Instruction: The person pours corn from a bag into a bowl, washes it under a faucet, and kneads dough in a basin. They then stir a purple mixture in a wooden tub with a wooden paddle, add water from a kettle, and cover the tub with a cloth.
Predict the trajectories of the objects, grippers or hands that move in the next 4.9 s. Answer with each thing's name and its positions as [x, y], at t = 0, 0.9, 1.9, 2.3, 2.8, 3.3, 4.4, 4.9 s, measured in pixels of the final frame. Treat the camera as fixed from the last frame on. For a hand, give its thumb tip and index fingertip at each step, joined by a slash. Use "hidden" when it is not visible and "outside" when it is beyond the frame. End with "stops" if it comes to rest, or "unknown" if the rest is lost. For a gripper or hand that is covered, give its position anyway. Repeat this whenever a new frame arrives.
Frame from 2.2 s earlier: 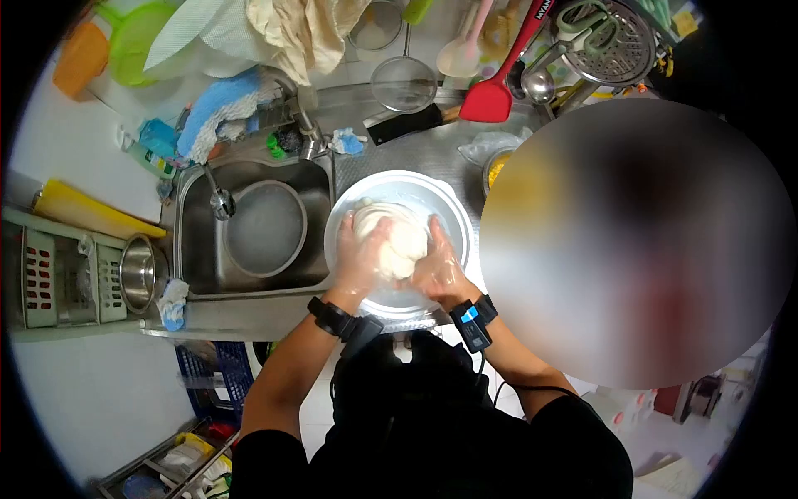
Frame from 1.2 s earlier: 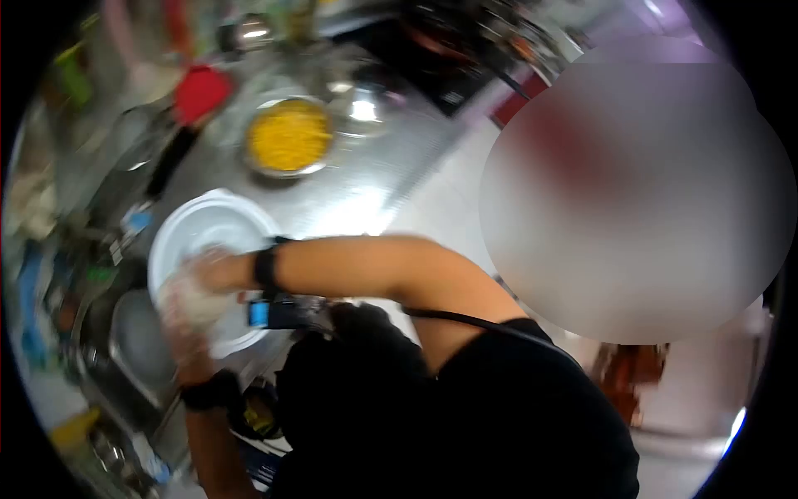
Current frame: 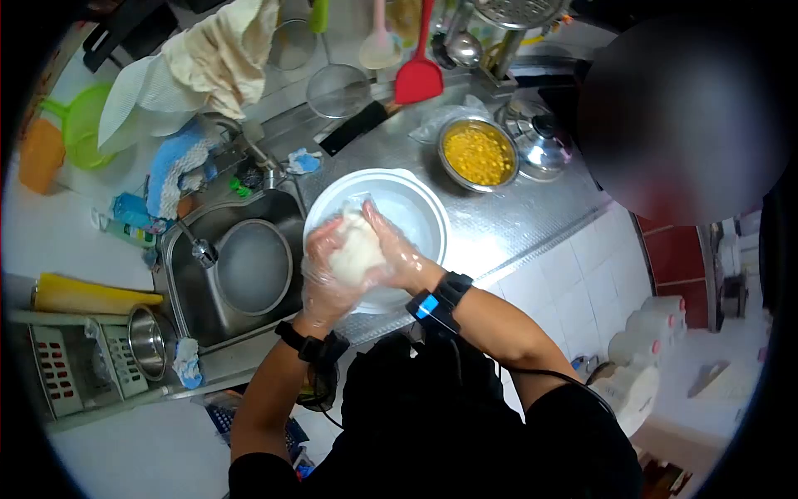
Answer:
wadded wet white cloth: [355, 249] [350, 239] [358, 252] [371, 242] [612, 301] [676, 267] [714, 298] [719, 289]
large cream cover cloth: [627, 394] [627, 394] [627, 394] [627, 394] [627, 394] [627, 394] [672, 387] [689, 348]
left hand: [380, 271]/[347, 231] [354, 220]/[341, 212] [367, 258]/[359, 228] [384, 253]/[371, 217] [629, 310]/[623, 281] [687, 252]/[679, 265] [719, 295]/[714, 298] [724, 285]/[719, 288]
right hand: [370, 206]/[344, 224] [354, 216]/[354, 213] [362, 233]/[362, 231] [419, 236]/[417, 231] [627, 323]/[622, 325] [626, 421]/[627, 423] [701, 390]/[702, 391] [722, 353]/[724, 353]

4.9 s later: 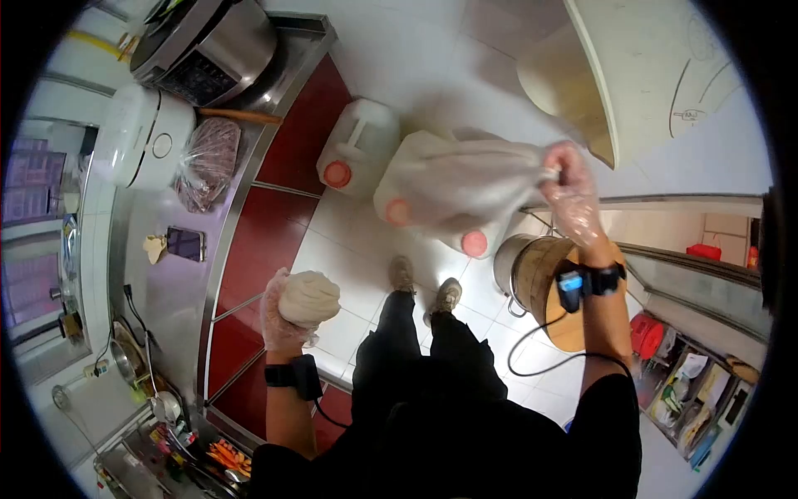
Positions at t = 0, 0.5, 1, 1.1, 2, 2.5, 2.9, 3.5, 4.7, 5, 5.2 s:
wadded wet white cloth: [309, 298] [357, 282] [414, 289] [409, 293] [319, 318] [350, 262] [435, 209] [451, 199] stops
large cream cover cloth: [464, 187] [372, 153] stops
round wooden lid: [581, 299] [581, 299] [583, 291] [582, 292] [470, 207] [455, 196] [463, 200] stops
sheer white gauze liner: hidden hidden hidden hidden [571, 275] [571, 275] [571, 275] [569, 289] [594, 356] [599, 344] [606, 347]
left hand: [275, 283]/[291, 272] [334, 258]/[347, 253] [395, 266]/[401, 260] [391, 274]/[395, 266] [294, 305]/[307, 299] [340, 252]/[342, 245] [437, 195]/[435, 191] [456, 207]/[444, 182] [550, 388]/[552, 380] [575, 366]/[578, 357] [597, 357]/[596, 351]
right hand: [545, 181]/[547, 166] [497, 194]/[497, 188] [599, 296]/[601, 292] [598, 295]/[599, 291] [474, 198]/[476, 197] [461, 209]/[472, 198] [527, 310]/[533, 303] [568, 347]/[570, 345] [595, 418]/[595, 413] stops

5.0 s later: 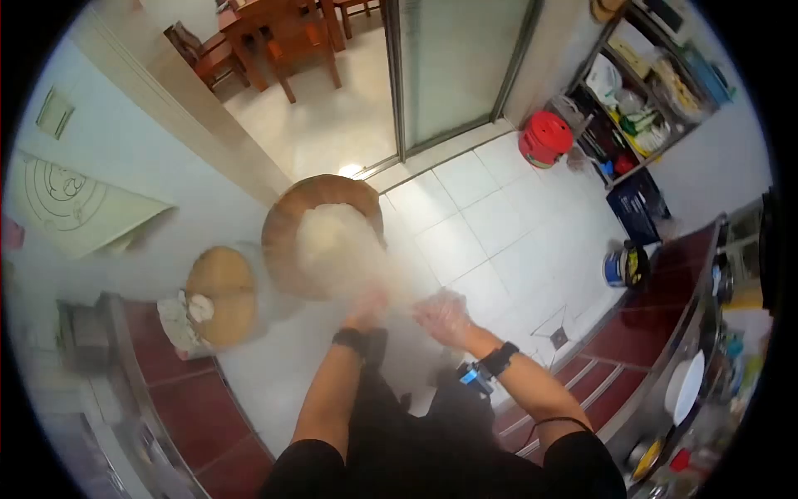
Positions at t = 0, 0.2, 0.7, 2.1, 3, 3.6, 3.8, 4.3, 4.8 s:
sheer white gauze liner: [347, 253] [353, 244] [360, 215] [333, 219] [335, 245] [324, 235] [326, 239] stops
left hand: [368, 292]/[370, 280] [366, 260]/[369, 256] [453, 209]/[441, 195] [362, 277]/[358, 284] [364, 275]/[364, 277] [341, 297]/[342, 302] [345, 283]/[339, 286] [333, 304]/[335, 304] [347, 293]/[338, 296]
right hand: [422, 318]/[417, 309] [448, 306]/[440, 302] [418, 184]/[407, 178] [305, 109]/[303, 110] [305, 209]/[302, 209] [317, 166]/[314, 166] [330, 185]/[327, 187] [352, 179]/[348, 180] [355, 206]/[353, 207]

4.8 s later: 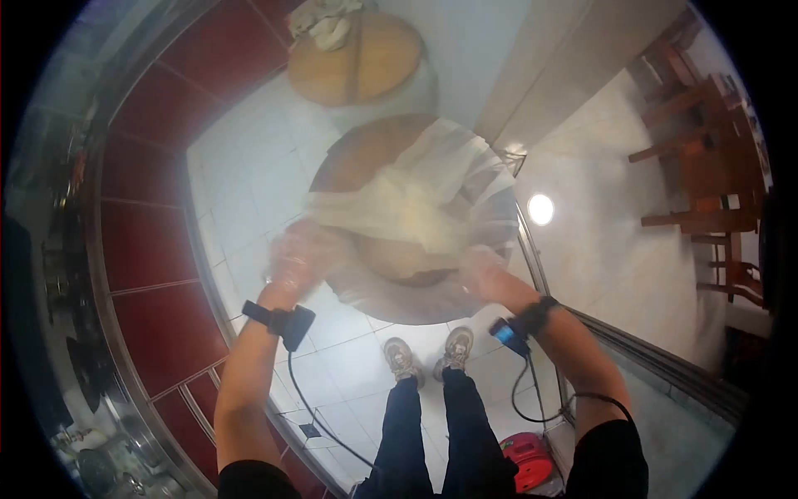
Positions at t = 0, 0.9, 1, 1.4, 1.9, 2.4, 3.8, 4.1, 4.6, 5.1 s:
long wooden paddle: hidden hidden hidden hidden hidden outside outside [190, 75] [234, 273] [307, 308]
left hand: [320, 260]/[317, 245] [230, 268]/[232, 257] [258, 342]/[264, 335] [276, 418]/[277, 416] [162, 373]/[165, 374] [126, 230]/[132, 230] [170, 0]/[179, 0] [189, 33]/[194, 40] [260, 196]/[266, 205] [424, 208]/[429, 208]
right hand: [461, 280]/[461, 275] [512, 295]/[519, 257] [503, 319]/[504, 299] [427, 352]/[436, 353] [330, 200]/[334, 203] [413, 165]/[422, 166] [166, 10]/[173, 10] [135, 122]/[141, 131] [177, 284]/[192, 294] [232, 313]/[246, 324]

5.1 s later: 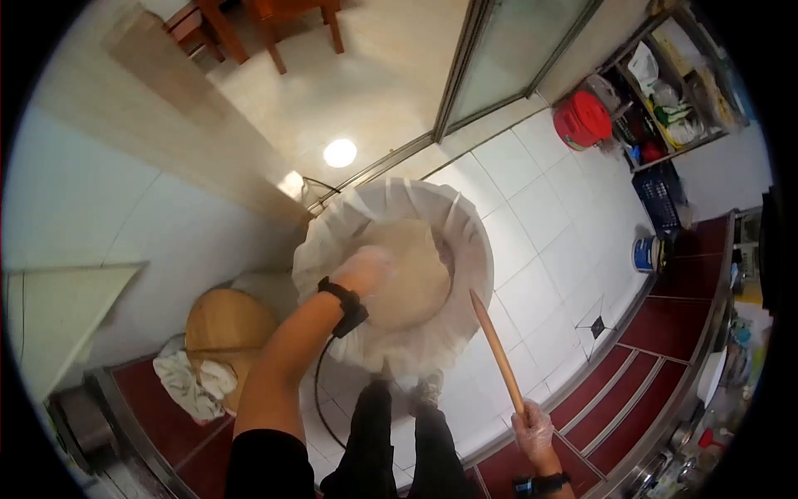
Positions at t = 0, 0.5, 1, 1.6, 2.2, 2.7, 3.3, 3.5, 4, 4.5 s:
long wooden paddle: [497, 353] [490, 349] [487, 337] [347, 344] [352, 347] [299, 435] [205, 436] [204, 428] [211, 422] [216, 449]
round tan cloth: [401, 274] [410, 279] [404, 266] [399, 274] [364, 291] [339, 311] [218, 351] [225, 344] [237, 339] [227, 323]
left hand: [390, 269]/[388, 265] [431, 240]/[428, 244] [431, 266]/[428, 264] [352, 370]/[356, 369] [354, 389]/[358, 380] [322, 460]/[317, 439] [217, 428]/[221, 432] [211, 418]/[217, 424] [207, 417]/[220, 418] [233, 454]/[238, 452]
right hand: [516, 417]/[523, 402] [504, 405]/[512, 390] [498, 397]/[502, 382] [439, 278]/[440, 278] [364, 353]/[362, 324] [421, 446]/[421, 443] outside/[328, 497] outside outside outside

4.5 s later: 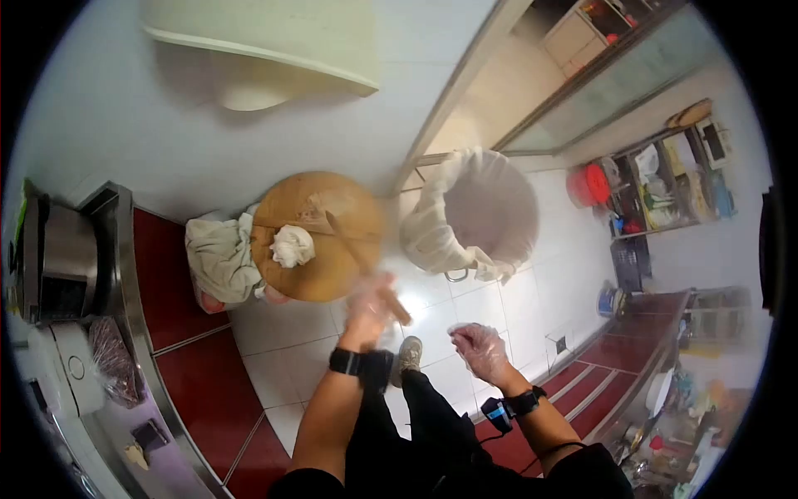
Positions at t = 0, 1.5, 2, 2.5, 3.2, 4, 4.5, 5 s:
sheer white gauze liner: [471, 215] [489, 207] [503, 200] [486, 220] [497, 216] [475, 217] [511, 200] [503, 209]
long wooden paddle: [365, 266] [561, 215] [604, 204] [581, 221] [579, 218] [511, 181] [516, 142] [520, 171]
left hand: [381, 275]/[382, 277] [505, 164]/[501, 147] [509, 150]/[517, 113] [412, 210]/[401, 191] [542, 299]/[535, 299] [520, 259]/[521, 263] [568, 251]/[567, 248] [570, 256]/[562, 262]
right hand: [457, 339]/[455, 332] [554, 265]/[552, 272] [590, 247]/[590, 255] [574, 274]/[575, 283] [581, 251]/[577, 256] [542, 206]/[539, 204] [563, 175]/[564, 178] [558, 176]/[560, 176]

